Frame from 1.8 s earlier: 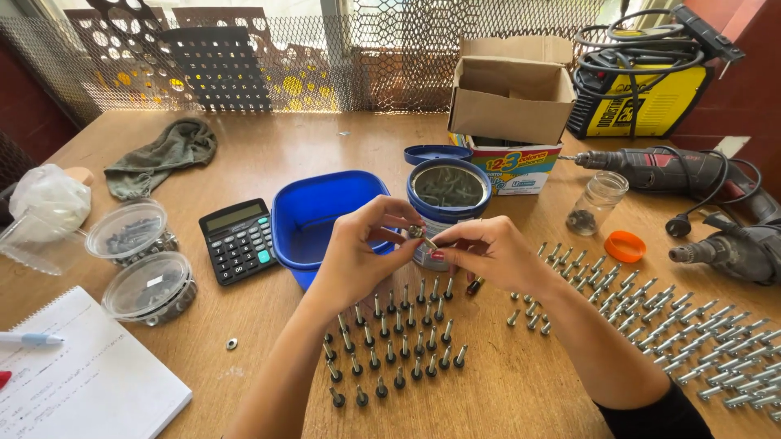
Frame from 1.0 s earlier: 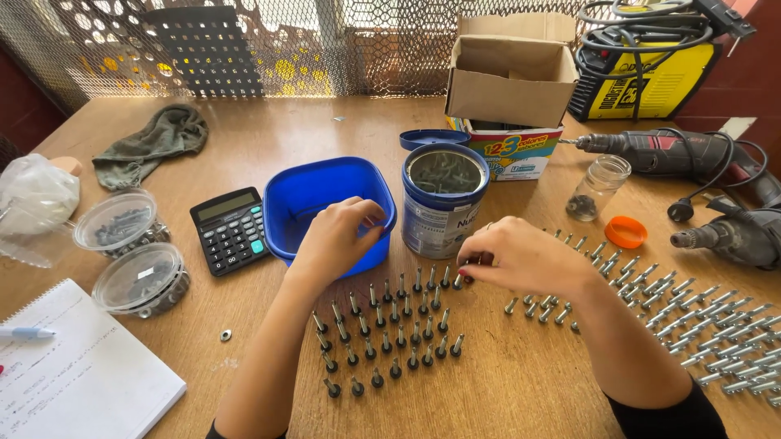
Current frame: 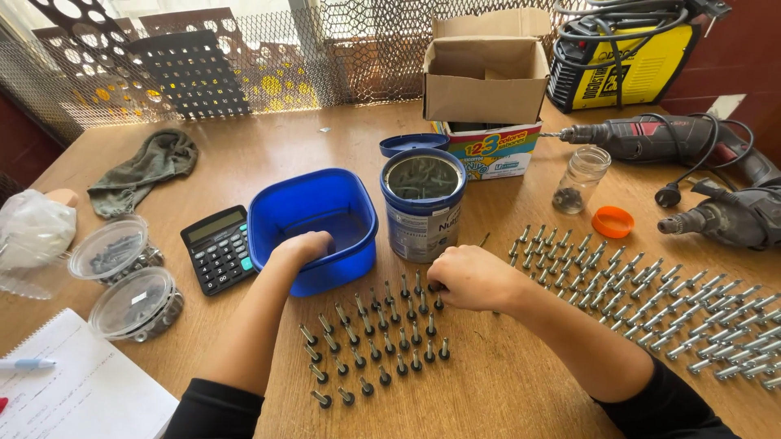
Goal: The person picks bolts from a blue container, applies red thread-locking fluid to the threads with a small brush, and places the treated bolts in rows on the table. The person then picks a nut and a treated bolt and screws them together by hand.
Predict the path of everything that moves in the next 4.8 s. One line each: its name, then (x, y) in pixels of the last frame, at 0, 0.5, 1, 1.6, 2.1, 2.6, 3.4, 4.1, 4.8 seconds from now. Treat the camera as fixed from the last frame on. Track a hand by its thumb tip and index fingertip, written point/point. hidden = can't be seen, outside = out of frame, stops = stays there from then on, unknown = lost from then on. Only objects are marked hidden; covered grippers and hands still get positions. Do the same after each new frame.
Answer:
blue plastic container: (314, 230) (314, 230) (314, 230) (314, 230) (314, 230) (314, 230) (315, 228) (278, 186) (302, 209)
bolt with black washer: hidden hidden (368, 230) (410, 248) (442, 266) (450, 286) (444, 312) stops
left hand: (326, 265)/(330, 251) (328, 260)/(327, 250) (366, 235)/(365, 209) (383, 246)/(385, 222) (357, 262)/(369, 243) (360, 257)/(357, 243) (278, 238)/(238, 230) (219, 219)/(215, 227) (267, 221)/(250, 229)
right hand: (447, 290)/(442, 292) (449, 279)/(442, 264) (420, 270)/(411, 241) (436, 251)/(423, 241) (460, 255)/(446, 255) (454, 274)/(448, 277) (446, 310)/(446, 308) (458, 283)/(462, 278) (485, 254)/(482, 245)

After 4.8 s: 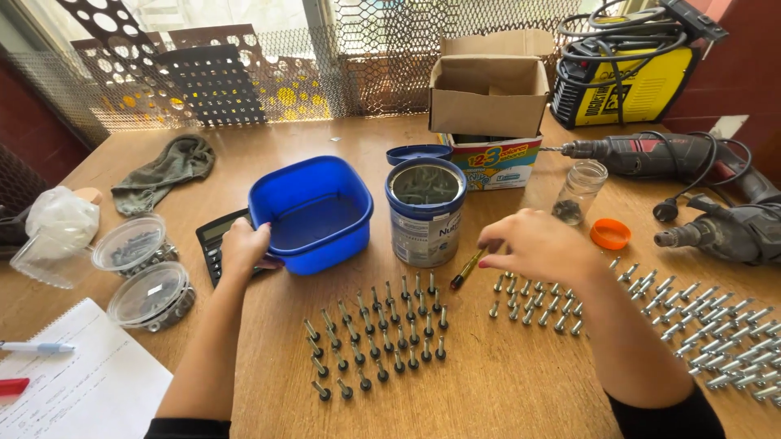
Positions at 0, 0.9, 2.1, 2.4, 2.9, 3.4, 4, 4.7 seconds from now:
yellow-handled screwdriver: (469, 267) (458, 263) (434, 336) (433, 361) (439, 362) (478, 339) (526, 388) (558, 340)
bolt with black washer: (441, 349) (441, 349) (441, 349) (441, 349) (441, 347) (458, 316) (477, 286) (477, 322)
left hand: (279, 225)/(262, 233) (301, 206)/(284, 196) (409, 277)/(400, 276) (414, 279)/(403, 276) (431, 285)/(411, 289) (433, 300)/(421, 288) (469, 299)/(464, 268) (477, 297)/(506, 304)
right hand: (485, 262)/(483, 254) (458, 261)/(461, 264) (465, 294)/(447, 280) (439, 346)/(442, 333) (472, 336)/(448, 343) (474, 317)/(470, 320) (501, 305)/(509, 297) (532, 276)/(514, 259)

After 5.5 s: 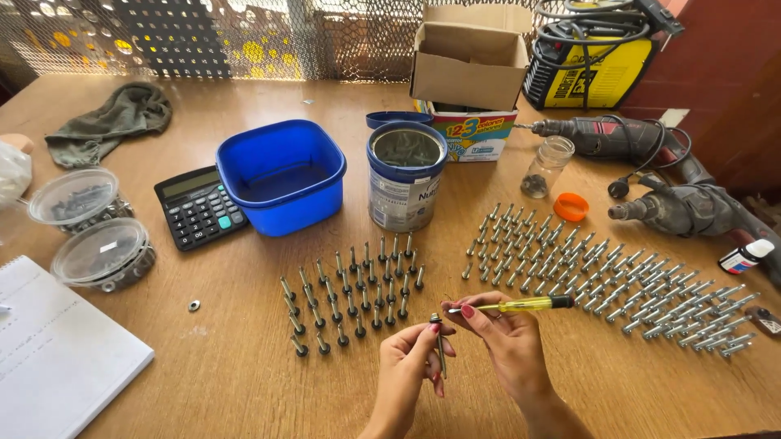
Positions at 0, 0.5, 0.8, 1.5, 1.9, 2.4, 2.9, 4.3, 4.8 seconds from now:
yellow-handled screwdriver: (519, 305) (507, 315) (520, 293) (526, 280) (530, 283) (531, 287) (529, 286) (530, 294) (531, 295)
bolt with black washer: (439, 343) (436, 353) (451, 328) (462, 320) (462, 322) (460, 325) (455, 324) stops
left hand: (435, 326)/(457, 332) (434, 338)/(453, 342) (448, 310)/(465, 321) (455, 306)/(469, 321) (456, 305)/(471, 319) (456, 306)/(470, 317) stops
right hand: (466, 314)/(463, 307) (452, 330)/(454, 322) (463, 308)/(464, 297) (470, 301)/(470, 290) (473, 301)/(476, 291) (472, 304)/(476, 293) (472, 305)/(477, 293) (472, 308)/(476, 301) (471, 309)/(475, 301)

